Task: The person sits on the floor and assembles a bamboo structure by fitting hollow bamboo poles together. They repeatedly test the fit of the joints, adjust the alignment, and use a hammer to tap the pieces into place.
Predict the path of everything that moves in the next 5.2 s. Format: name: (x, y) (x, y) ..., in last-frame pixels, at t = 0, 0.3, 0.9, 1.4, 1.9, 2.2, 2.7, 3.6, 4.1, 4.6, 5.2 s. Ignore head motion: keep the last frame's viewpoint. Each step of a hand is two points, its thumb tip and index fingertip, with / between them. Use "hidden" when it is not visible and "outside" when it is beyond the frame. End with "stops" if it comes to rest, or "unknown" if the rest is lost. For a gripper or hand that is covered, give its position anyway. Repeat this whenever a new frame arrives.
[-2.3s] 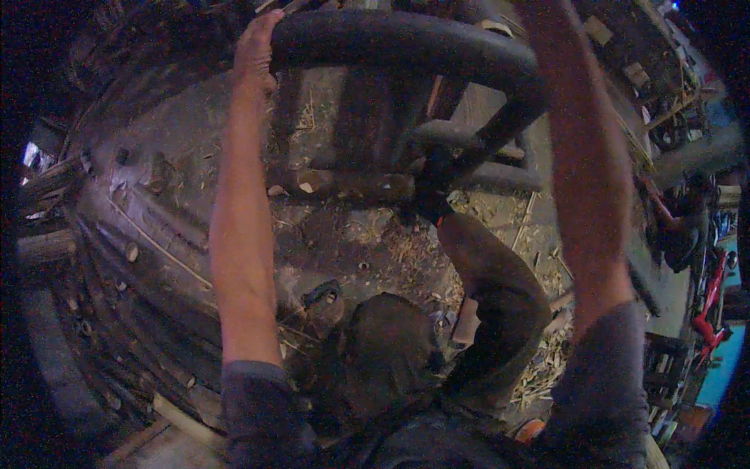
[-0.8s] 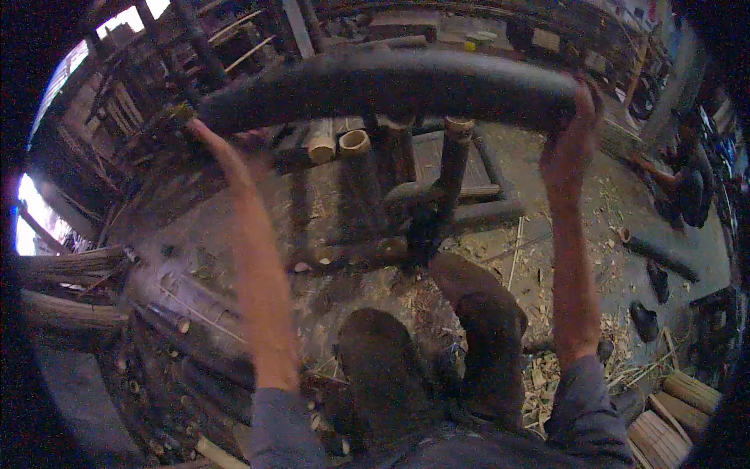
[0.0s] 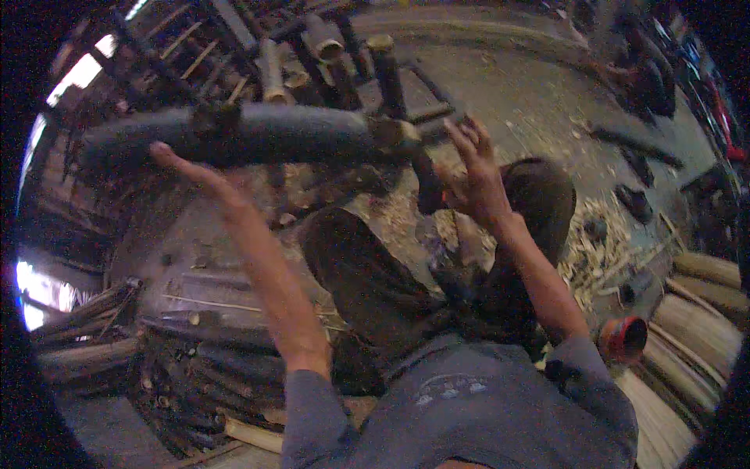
dark grey-green bamboo pole with holes: (252, 132) (350, 53) (437, 219) (439, 212) (434, 214) (439, 214) (446, 215) (448, 211) (449, 212) (451, 207) (445, 213)
curved knife with black handle: hidden (447, 274) (447, 274) (447, 274) (447, 274) (447, 274) (445, 276) (447, 244) (444, 226) (459, 239) (467, 224)
left hand: (191, 131)/(221, 106) (385, 78)/(374, 53) (468, 221)/(464, 194) (441, 227)/(434, 194) (433, 230)/(429, 200) (428, 229)/(424, 203) (440, 232)/(432, 206) (442, 214)/(433, 208) (444, 207)/(430, 207) (463, 207)/(435, 201) (458, 210)/(436, 204)
right hand: (445, 164)/(452, 128) (506, 145)/(511, 127) (446, 266)/(444, 255) (643, 184)/(640, 180) (594, 256)/(596, 258) (639, 186)/(645, 174) (440, 300)/(442, 268) (446, 227)/(443, 235) (439, 223)/(449, 231) (459, 220)/(455, 229) (461, 213)/(464, 229)

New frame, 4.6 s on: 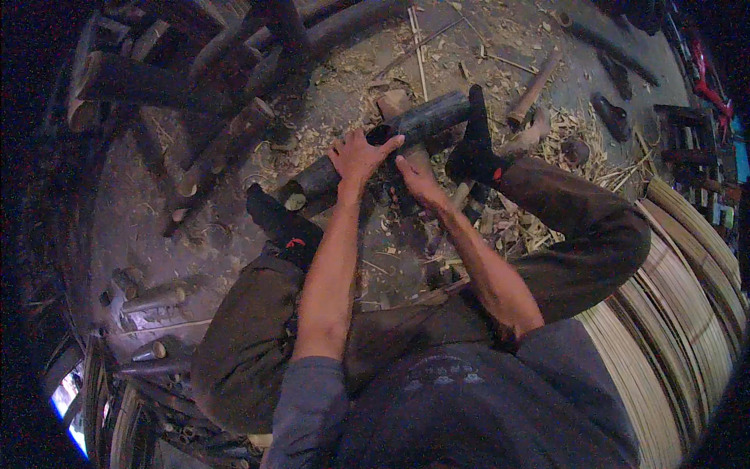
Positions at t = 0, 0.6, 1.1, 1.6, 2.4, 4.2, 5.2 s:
dark grey-green bamboo pole with holes: (380, 141) (372, 148) (377, 145) (372, 149) (376, 148) (376, 94) (345, 152)
curved knife with black handle: (398, 182) (407, 162) (402, 176) (377, 194) (448, 167) (393, 242) (393, 242)
left hand: (398, 142)/(354, 132) (391, 143)/(355, 135) (367, 171)/(348, 135) (378, 177)/(340, 139) (361, 175)/(351, 138) (378, 123)/(347, 83) (332, 148)/(342, 139)
right hand: (394, 156)/(389, 164) (397, 150)/(403, 167) (392, 176)/(393, 178) (371, 190)/(370, 197) (428, 145)/(429, 120) (416, 188)/(416, 189) (449, 103)/(437, 116)

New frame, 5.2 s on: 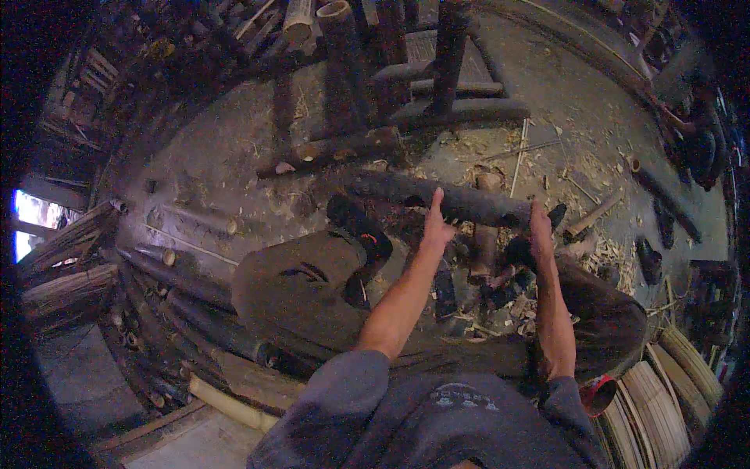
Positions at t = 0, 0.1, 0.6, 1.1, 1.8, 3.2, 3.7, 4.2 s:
dark grey-green bamboo pole with holes: (443, 199) (439, 204) (437, 203) (423, 217) (428, 215) (426, 216) (429, 202) (428, 211)
brown bamboo pole with holes: (330, 151) (330, 151) (330, 151) (334, 168) (378, 151) (383, 151) (392, 145) (392, 145)
left hand: (435, 191)/(443, 190) (434, 195)/(447, 195) (459, 178)/(456, 181) (335, 182)/(334, 162) (382, 165)/(383, 133) (386, 165)/(383, 142) (451, 219)/(455, 185) (460, 228)/(463, 187)
right hand: (532, 196)/(519, 205) (529, 196)/(519, 206) (518, 197)/(515, 204) (518, 198)/(508, 213) (513, 198)/(508, 214) (514, 198)/(508, 210) (517, 201)/(522, 217) (470, 258)/(495, 245)

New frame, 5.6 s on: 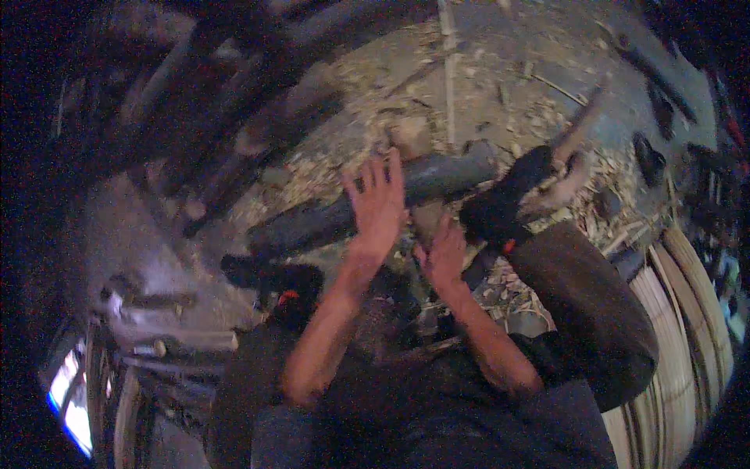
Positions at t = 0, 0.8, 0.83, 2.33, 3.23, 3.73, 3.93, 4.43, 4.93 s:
dark grey-green bamboo pole with holes: (373, 205) (376, 207) (376, 207) (365, 178) (366, 191) (374, 205) (370, 206) (365, 193) (369, 191)
left hand: (402, 200)/(395, 160) (507, 251)/(518, 215) (513, 255)/(524, 221) (387, 190)/(385, 148) (392, 197)/(388, 156) (394, 221)/(384, 169) (391, 222)/(383, 173) (394, 197)/(386, 158) (250, 185)/(226, 157)
right hand: (420, 248)/(448, 211) (427, 249)/(456, 217) (426, 250)/(455, 217) (417, 235)/(447, 202) (397, 241)/(401, 235) (379, 276)/(381, 265) (376, 277)/(380, 268) (404, 227)/(413, 223) (317, 62)/(331, 59)

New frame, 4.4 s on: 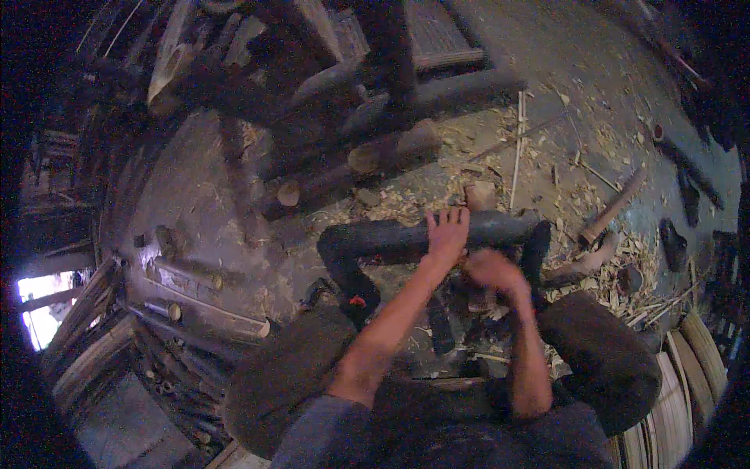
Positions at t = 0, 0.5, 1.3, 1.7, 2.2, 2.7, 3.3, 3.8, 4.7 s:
brown bamboo pole with holes: (349, 168) (353, 172) (433, 190) (435, 200) (418, 204) (426, 197) (426, 198) (400, 210) (426, 197)
left hand: (458, 245)/(460, 211) (340, 200)/(327, 170) (419, 213)/(423, 164) (427, 223)/(425, 175) (425, 218)/(423, 179) (439, 216)/(435, 172) (438, 208)/(434, 176) (425, 209)/(418, 189) (428, 215)/(424, 174)
right hand: (464, 267)/(470, 267) (428, 120)/(436, 121) (545, 161)/(538, 177) (540, 187)/(541, 189) (530, 188)/(522, 186) (552, 184)/(549, 185) (553, 185)/(547, 184) (556, 192)/(542, 192) (539, 183)/(538, 184)

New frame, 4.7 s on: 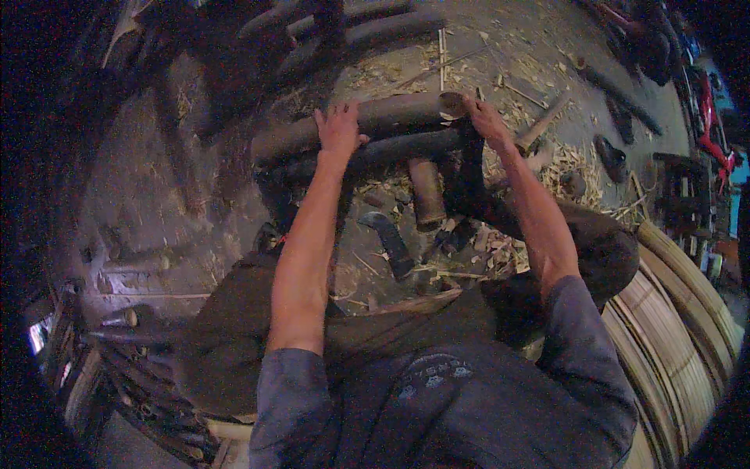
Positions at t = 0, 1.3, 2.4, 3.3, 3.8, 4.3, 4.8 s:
curved knife with black handle: (390, 243) (441, 158) (410, 162) (405, 201) (342, 164) (342, 159) (344, 170)
left hand: (361, 140)/(352, 101) (364, 139)/(355, 99) (366, 135)/(359, 101) (362, 134)/(356, 111) (382, 115)/(380, 106) stops
right hand: (465, 98)/(464, 103) (434, 158)/(440, 149) (403, 159)/(412, 139) (401, 199)/(401, 178) (359, 193)/(361, 184) (349, 182)/(354, 171) (358, 198)/(358, 178)

